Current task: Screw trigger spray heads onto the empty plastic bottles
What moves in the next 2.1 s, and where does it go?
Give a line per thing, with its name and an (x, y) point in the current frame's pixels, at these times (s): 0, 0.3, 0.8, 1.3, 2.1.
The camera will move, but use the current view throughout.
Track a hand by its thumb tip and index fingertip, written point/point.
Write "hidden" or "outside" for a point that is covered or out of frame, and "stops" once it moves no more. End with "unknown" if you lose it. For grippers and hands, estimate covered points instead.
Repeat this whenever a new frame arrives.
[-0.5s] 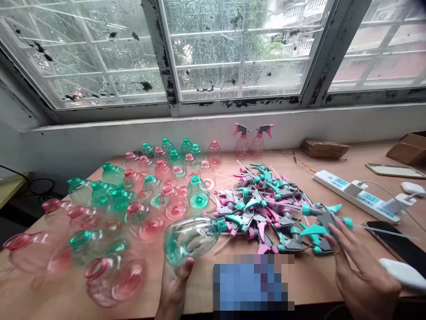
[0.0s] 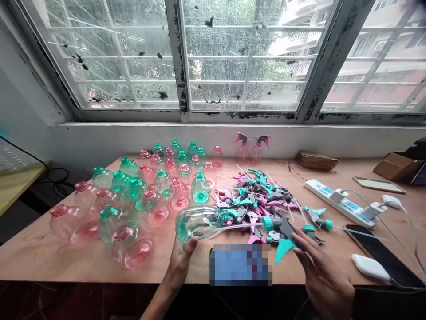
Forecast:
translucent green plastic bottle: (200, 223) (198, 224) (219, 223) (231, 236) (235, 233)
teal and gray trigger spray head: (285, 235) (298, 227) (259, 231) (270, 254) (271, 248)
left hand: (194, 234)/(197, 217) (191, 234)/(198, 218) (215, 239)/(202, 208) (225, 256)/(214, 217) (225, 247)/(219, 218)
right hand: (294, 249)/(293, 234) (305, 246)/(306, 230) (260, 237)/(258, 216) (267, 252)/(258, 237) (263, 246)/(261, 237)

